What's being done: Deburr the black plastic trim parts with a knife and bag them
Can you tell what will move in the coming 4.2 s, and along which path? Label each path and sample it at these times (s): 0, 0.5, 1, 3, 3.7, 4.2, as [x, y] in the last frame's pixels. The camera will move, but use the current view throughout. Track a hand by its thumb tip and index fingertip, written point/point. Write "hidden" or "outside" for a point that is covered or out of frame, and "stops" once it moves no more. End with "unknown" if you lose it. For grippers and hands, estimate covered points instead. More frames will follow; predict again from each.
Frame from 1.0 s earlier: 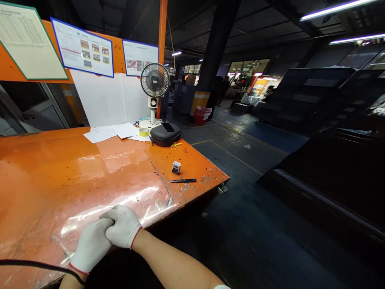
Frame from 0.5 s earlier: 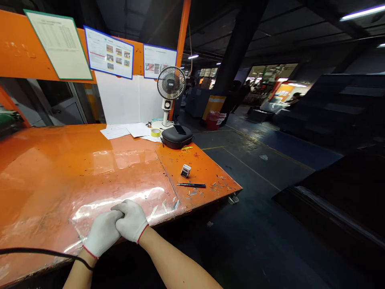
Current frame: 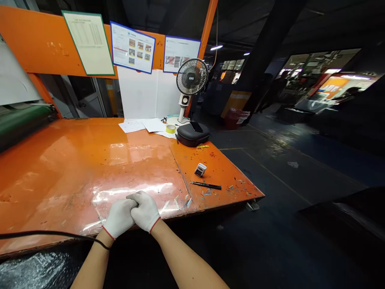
black utility knife: [206, 185] [206, 185] [206, 185] [179, 186] [160, 186] [146, 198]
left hand: [135, 211]/[135, 211] [134, 212]/[135, 211] [136, 212]/[136, 212] [141, 205]/[132, 213] [140, 200]/[129, 210] [138, 200]/[136, 192]
right hand: [133, 209]/[125, 199] [133, 210]/[124, 199] [133, 210]/[125, 198] [180, 189]/[182, 187] [160, 190]/[157, 184] [152, 201]/[143, 195]

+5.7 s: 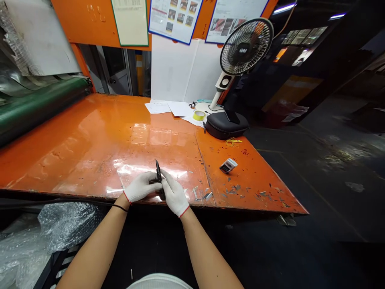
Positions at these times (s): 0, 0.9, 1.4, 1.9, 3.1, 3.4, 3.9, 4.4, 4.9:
black utility knife: [160, 179] [165, 176] [167, 178] [167, 180] [161, 185] [162, 188] [163, 191] [164, 191] [160, 187]
left hand: [163, 184]/[163, 183] [158, 179]/[160, 183] [160, 180]/[160, 186] [161, 181]/[157, 191] [159, 198]/[155, 192] [166, 199]/[155, 195] [166, 201]/[160, 194] [164, 196]/[158, 196] [164, 182]/[158, 187]
right hand: [162, 180]/[158, 171] [178, 173]/[176, 175] [178, 173]/[178, 177] [179, 174]/[178, 178] [169, 220]/[174, 228] [181, 207]/[174, 206] [191, 202]/[190, 206] [189, 201]/[187, 206] [170, 197]/[166, 201]

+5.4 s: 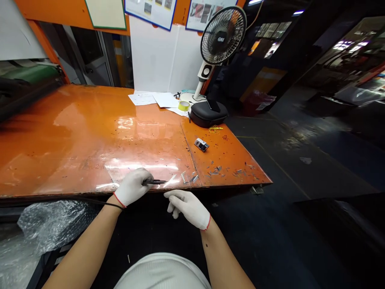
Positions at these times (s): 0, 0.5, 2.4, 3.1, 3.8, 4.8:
black utility knife: [152, 181] [125, 157] [132, 156] [157, 155] [160, 154] [156, 183]
small self-inking stamp: [202, 144] [202, 144] hidden [215, 147] stops
long black plastic trim: hidden hidden outside outside outside [5, 154]
left hand: [154, 181]/[151, 183] [141, 159]/[136, 166] [138, 162]/[142, 166] [151, 169]/[150, 164] [65, 110]/[61, 112] [127, 175]/[124, 170]
right hand: [169, 195]/[163, 195] [144, 194]/[144, 176] unknown

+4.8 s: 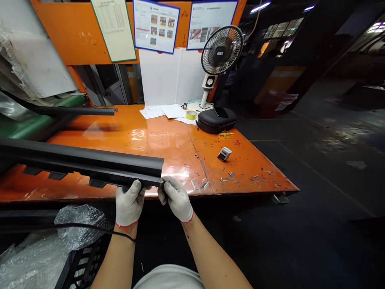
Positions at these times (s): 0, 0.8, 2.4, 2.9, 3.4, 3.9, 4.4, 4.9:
black utility knife: [164, 187] [178, 190] [184, 195] [184, 202] [185, 208] [185, 213] [182, 213] [180, 210]
long black plastic trim: [63, 161] [78, 162] [130, 175] [145, 171] [149, 170] [144, 174] stops
left hand: [139, 179]/[137, 176] [150, 182]/[145, 177] [168, 193]/[164, 187] unknown
right hand: [165, 181]/[157, 184] [177, 186]/[167, 187] [175, 198]/[177, 179] [237, 191]/[236, 194] unknown

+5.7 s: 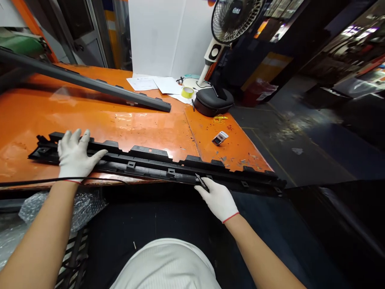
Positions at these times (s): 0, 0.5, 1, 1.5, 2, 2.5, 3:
black utility knife: [204, 185] [186, 208] [185, 205] [185, 203] [179, 184] stops
right hand: [197, 185]/[196, 183] [177, 187]/[174, 191] [176, 187]/[172, 190] [174, 185]/[171, 190] [182, 186]/[174, 177] [180, 186]/[174, 178] [176, 183]/[172, 178]

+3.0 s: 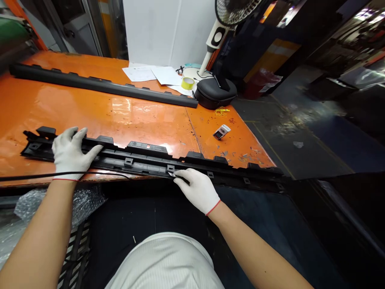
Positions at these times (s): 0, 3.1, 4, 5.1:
black utility knife: [180, 179] [150, 174] [147, 173] [142, 169]
long black plastic trim: [156, 162] [188, 165] stops
left hand: [101, 143]/[88, 129] [92, 140]/[83, 138] [91, 140]/[83, 138] unknown
right hand: [175, 179]/[171, 174] [151, 177]/[151, 176] [150, 177]/[149, 175] [140, 170]/[143, 171]

